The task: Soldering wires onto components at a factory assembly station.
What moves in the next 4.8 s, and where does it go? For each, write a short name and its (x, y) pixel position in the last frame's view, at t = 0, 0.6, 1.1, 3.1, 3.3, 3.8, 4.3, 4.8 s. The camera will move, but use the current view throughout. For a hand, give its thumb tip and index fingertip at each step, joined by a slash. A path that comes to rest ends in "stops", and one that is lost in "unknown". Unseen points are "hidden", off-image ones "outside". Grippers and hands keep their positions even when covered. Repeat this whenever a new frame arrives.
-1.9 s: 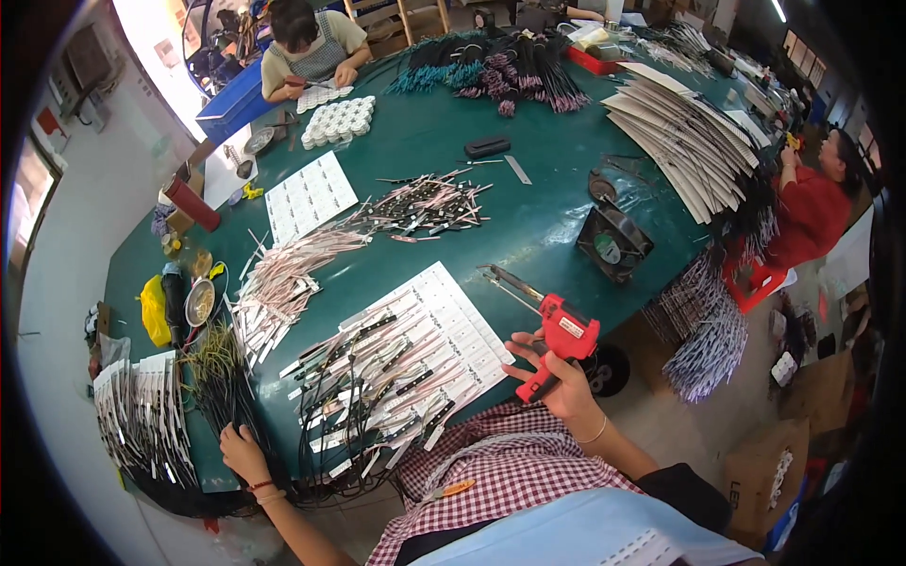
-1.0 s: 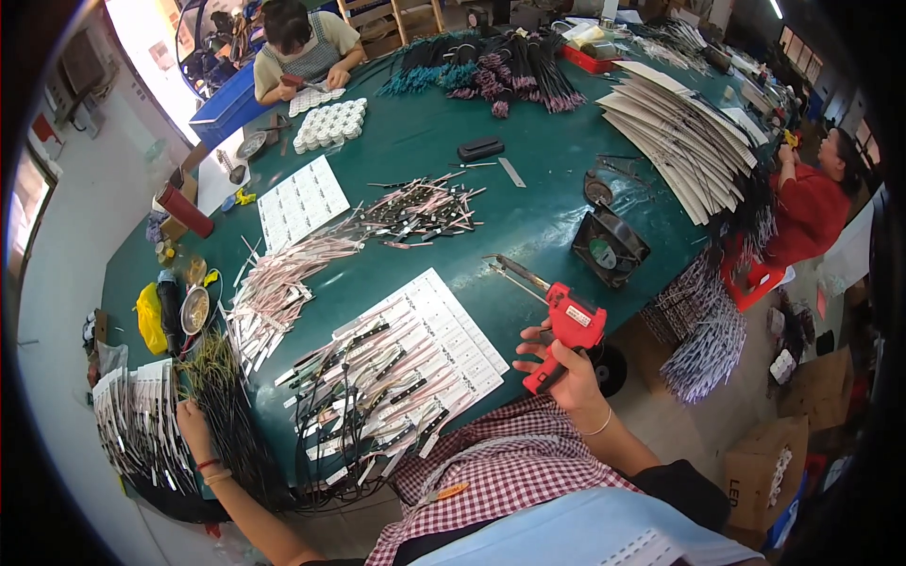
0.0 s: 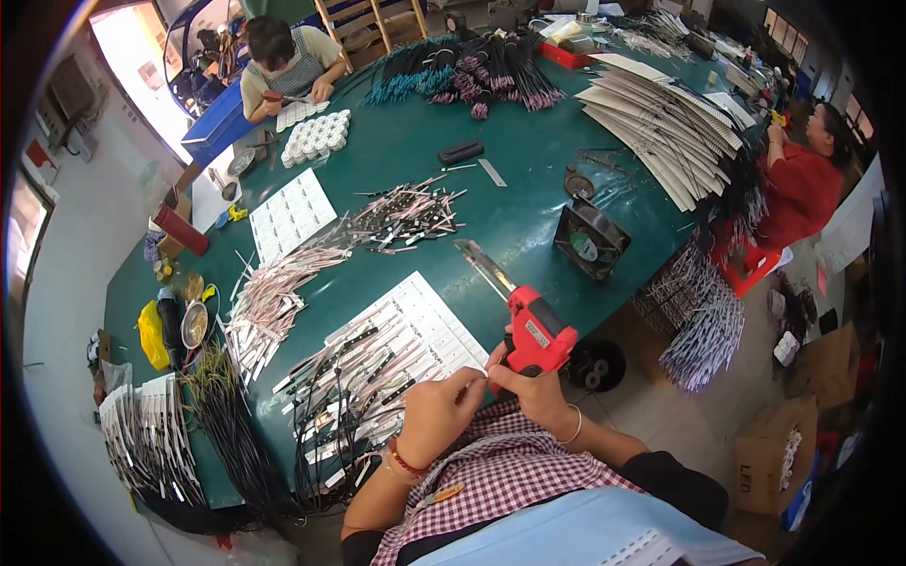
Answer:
black cable with yellow wire ends: (357, 433) (359, 434) (349, 421) (367, 419) (369, 419) (373, 412) stops
left hand: (477, 384)/(474, 385) (465, 387)/(460, 384) (434, 383)/(432, 380) (473, 369)/(468, 369) (475, 374)/(471, 372) (473, 367)/(470, 367) (483, 370)/(479, 367) (481, 382)/(481, 383)
right hand: (490, 375)/(501, 332) (485, 366)/(490, 362) (487, 367)/(499, 337) (498, 358)/(514, 324) (500, 355)/(516, 322) (500, 358)/(516, 318) (495, 360)/(510, 329) (494, 370)/(509, 330)

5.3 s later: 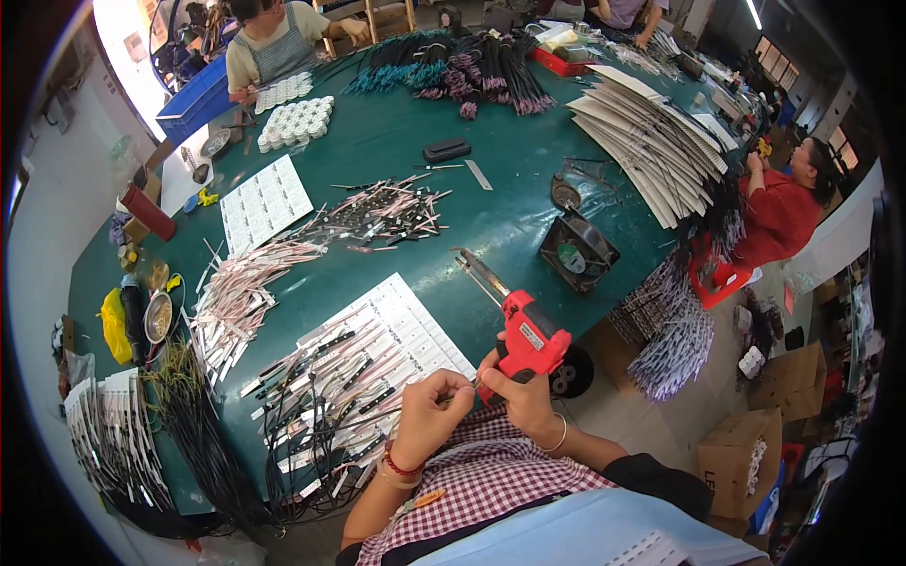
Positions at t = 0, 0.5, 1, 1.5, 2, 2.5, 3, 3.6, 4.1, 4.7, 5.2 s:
red soldering gun: (525, 327) (518, 327) (518, 333) (505, 337) stops
right hand: (486, 372)/(499, 335) (480, 375)/(493, 339) (480, 378)/(489, 347) (471, 385)/(483, 348) (470, 384)/(474, 377) (469, 382)/(481, 346) (470, 383)/(474, 370) (469, 381)/(474, 376) (470, 380)/(473, 375) (471, 381)/(479, 356) (471, 376)/(474, 374)

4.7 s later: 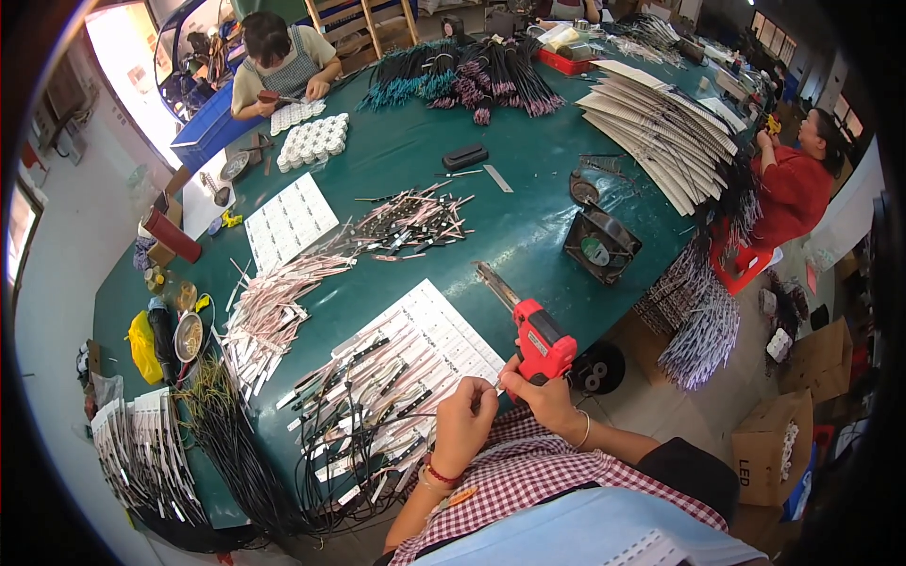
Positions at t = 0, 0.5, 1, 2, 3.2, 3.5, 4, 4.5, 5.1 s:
red soldering gun: (535, 334) (536, 333) (537, 334) (535, 342) (537, 331) (543, 329) (552, 322) stops
black cable with yellow wire ends: (394, 423) (395, 422) (394, 422) (392, 423) (382, 427) (371, 432) (368, 434) (371, 433) (377, 434)
right hand: (505, 378)/(512, 353) (505, 373)/(508, 371) (505, 373)/(507, 373) (501, 386)/(508, 359) (509, 374)/(515, 368) (513, 371)/(518, 364) (518, 366)/(529, 334) (523, 364)/(534, 329) (522, 365)/(534, 328)

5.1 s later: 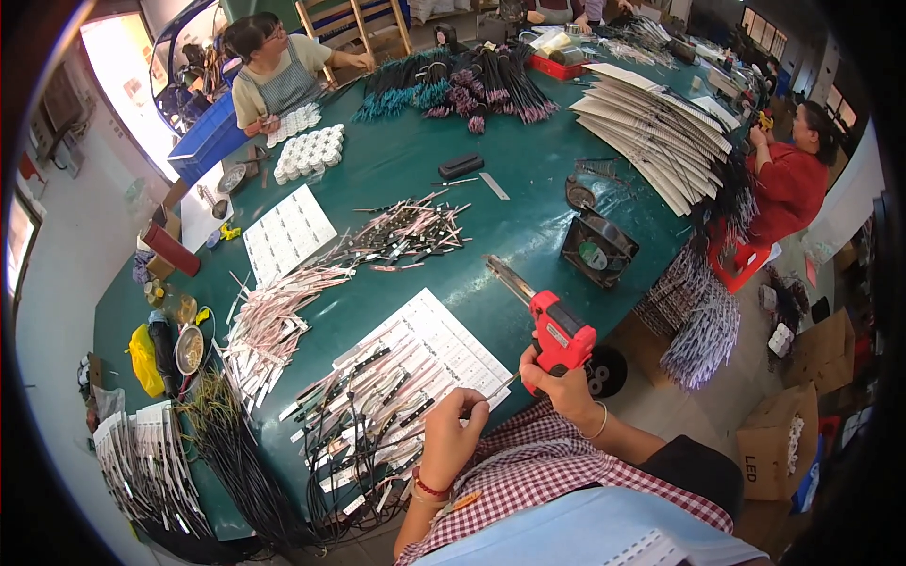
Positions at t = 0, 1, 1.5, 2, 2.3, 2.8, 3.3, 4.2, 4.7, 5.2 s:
red soldering gun: (553, 325) (548, 336) (558, 330) (557, 330) (553, 342) (548, 339) (561, 341) (709, 262) (664, 268) (662, 267)
black cable with yellow wire ends: (381, 444) (401, 440) stops
left hand: (483, 406)/(479, 403) (506, 388)/(502, 388) (499, 392)/(496, 394) (498, 397)/(495, 398) (497, 392)/(495, 391) (503, 395)/(500, 394) (498, 396)/(497, 394) (503, 410)/(504, 411) (508, 416)/(508, 409) (510, 417)/(510, 412)
right hand: (524, 371)/(535, 334) (515, 385)/(524, 348) (521, 377)/(534, 340) (524, 379)/(535, 340) (515, 390)/(527, 350) (515, 389)/(523, 350) (527, 382)/(537, 346) (694, 294)/(672, 258) (650, 301)/(631, 273) (646, 300)/(629, 272)

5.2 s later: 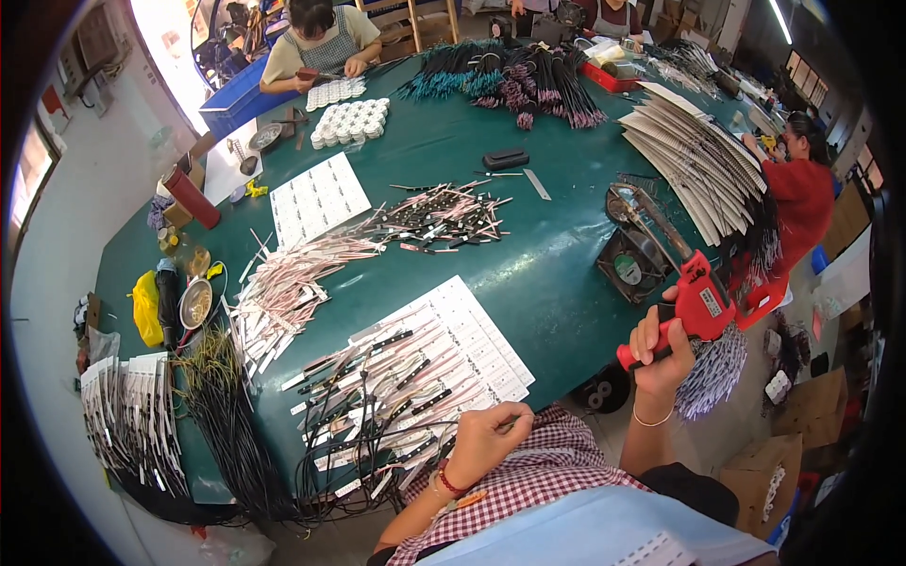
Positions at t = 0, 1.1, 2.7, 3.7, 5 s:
red soldering gun: (699, 290) (694, 288) (593, 330) (586, 376) (643, 336)
black cable with yellow wire ends: (408, 430) (412, 429) (398, 436) (403, 447) (435, 430)
left hand: (526, 417)/(527, 412) (525, 414)/(524, 409) (510, 403)/(511, 405) (524, 421)/(522, 419) (396, 450)/(396, 448)
right hand: (681, 320)/(667, 290) (675, 314)/(663, 287) (557, 373)/(568, 332) (543, 410)/(550, 396) (588, 365)/(612, 333)

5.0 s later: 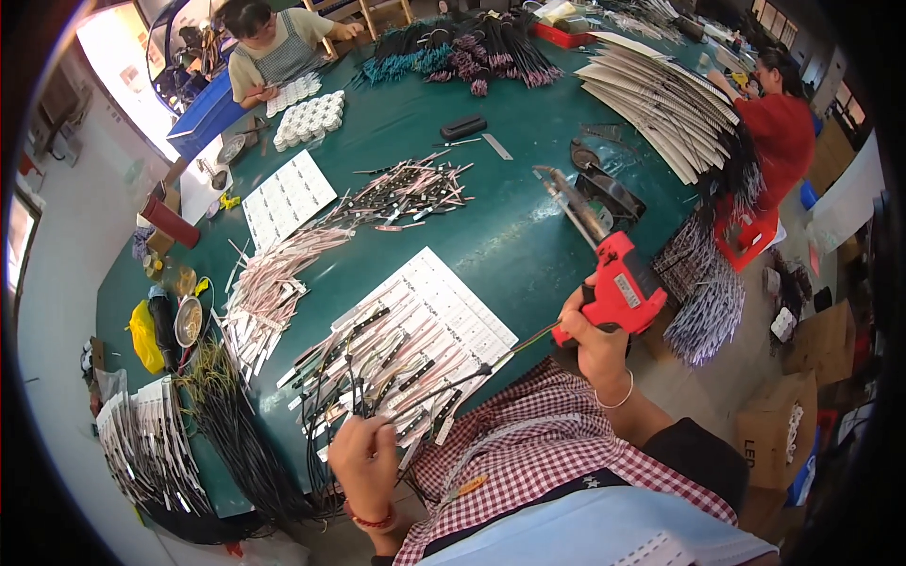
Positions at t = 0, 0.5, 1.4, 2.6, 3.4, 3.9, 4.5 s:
red soldering gun: (620, 279) (669, 257) (705, 249) (722, 248) (730, 242) (744, 240) (756, 214)
black cable with yellow wire ends: (418, 402) (420, 448) (423, 418) (459, 414) (460, 415) (469, 411) (515, 415)
left hand: (386, 428)/(385, 426) (234, 541)/(238, 533) (230, 490)/(227, 486) (234, 499)/(230, 492) (240, 496)/(234, 489) (253, 491)/(252, 486) (311, 499)/(313, 501)
right hand: (566, 316)/(586, 280) (606, 285)/(630, 249) (654, 268)/(675, 236) (677, 259)/(698, 236) (687, 248)/(706, 227) (703, 242)/(722, 224) (728, 213)/(741, 200)

